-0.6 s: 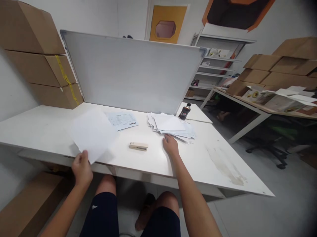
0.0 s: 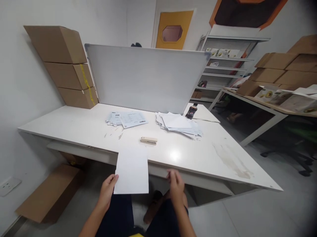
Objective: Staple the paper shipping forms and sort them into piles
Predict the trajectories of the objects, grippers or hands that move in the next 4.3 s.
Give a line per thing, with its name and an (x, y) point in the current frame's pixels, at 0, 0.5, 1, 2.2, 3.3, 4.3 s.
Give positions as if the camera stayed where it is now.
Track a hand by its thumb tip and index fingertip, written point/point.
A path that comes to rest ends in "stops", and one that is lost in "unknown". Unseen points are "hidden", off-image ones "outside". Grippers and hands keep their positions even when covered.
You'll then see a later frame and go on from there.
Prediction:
white-backed shipping form set: (132, 171) (163, 173) (160, 178) hidden (164, 152) (168, 154)
left hand: (119, 175)/(118, 179) (134, 178)/(139, 180) (144, 174)/(141, 168) (147, 142)/(147, 134) stops
right hand: (172, 169)/(167, 169) (171, 186)/(170, 178) (182, 187)/(181, 180) unknown

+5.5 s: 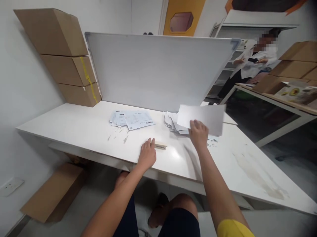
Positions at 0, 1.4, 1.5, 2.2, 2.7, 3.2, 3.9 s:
white-backed shipping form set: (202, 118) (193, 127) stops
pale blue form set with red stamp: (139, 120) (167, 155) (175, 170) (173, 158) (183, 162) (188, 160) (185, 163)
right hand: (189, 130)/(189, 125) (197, 164)/(198, 156) (203, 172)/(204, 165) (190, 168)/(189, 163) (201, 170)/(201, 167) (207, 171)/(206, 167) (206, 172)/(204, 167)

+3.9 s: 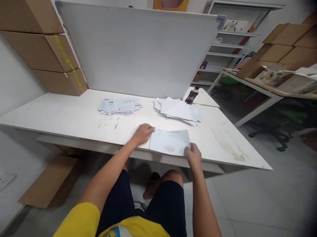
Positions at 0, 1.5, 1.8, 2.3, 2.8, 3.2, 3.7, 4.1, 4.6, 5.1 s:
pale blue form set with red stamp: (170, 142) (177, 109) stops
white form set with printed table: hidden hidden hidden (124, 107) (120, 103) (171, 127) (174, 134) (166, 128) (169, 132) (167, 135)
beige stapler: (150, 128) (149, 130) (149, 130) (150, 131) (150, 132) (143, 126) (143, 126) (143, 126) (143, 126) (146, 127)
left hand: (150, 133)/(155, 129) (151, 128)/(148, 127) (151, 129)/(148, 128) (151, 129)/(148, 126) (152, 130)/(150, 127) (157, 138)/(161, 131) (153, 131)/(154, 128) (150, 129)/(150, 128) (151, 132)/(152, 132) (150, 125)/(151, 121)
right hand: (187, 147)/(186, 144) (184, 112)/(194, 107) (173, 113)/(177, 109) (114, 110)/(118, 107) (126, 107)/(125, 106) (187, 135)/(188, 133) (193, 149)/(192, 145) (179, 141)/(177, 138) (179, 144)/(178, 138) (182, 145)/(179, 141)

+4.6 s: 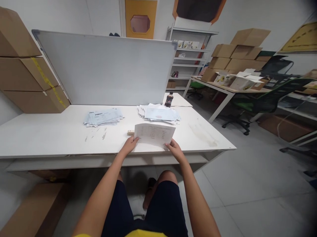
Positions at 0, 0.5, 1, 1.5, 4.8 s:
white form set with printed table: (155, 134) (154, 138) (158, 140) (158, 138) (160, 111)
left hand: (139, 137)/(140, 137) (137, 132)/(138, 128) (137, 132)/(136, 135) (137, 131)/(136, 133) (140, 139)/(140, 138)
right hand: (165, 143)/(164, 138) (167, 144)/(166, 141) (170, 145)/(168, 143) (172, 145)/(170, 143) (113, 123)/(111, 115)

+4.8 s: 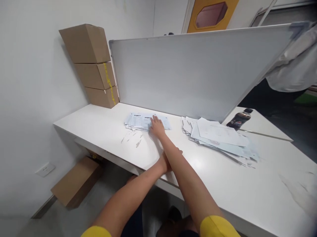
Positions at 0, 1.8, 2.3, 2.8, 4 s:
pale blue PONY form set: (156, 122) (182, 143) (221, 233) (204, 223) (222, 189)
right hand: (151, 127)/(151, 119) (188, 149)/(196, 139) outside/(238, 221) outside/(216, 219) (227, 186)/(220, 185)

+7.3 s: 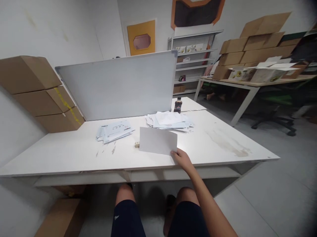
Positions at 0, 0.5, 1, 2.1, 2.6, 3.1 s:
pale blue PONY form set: (158, 141) (158, 141) (160, 138) (179, 156) (170, 149) (174, 151)
right hand: (173, 151)/(173, 155) (173, 151)/(172, 154) (174, 151)/(172, 154) (188, 150)/(187, 147) unknown

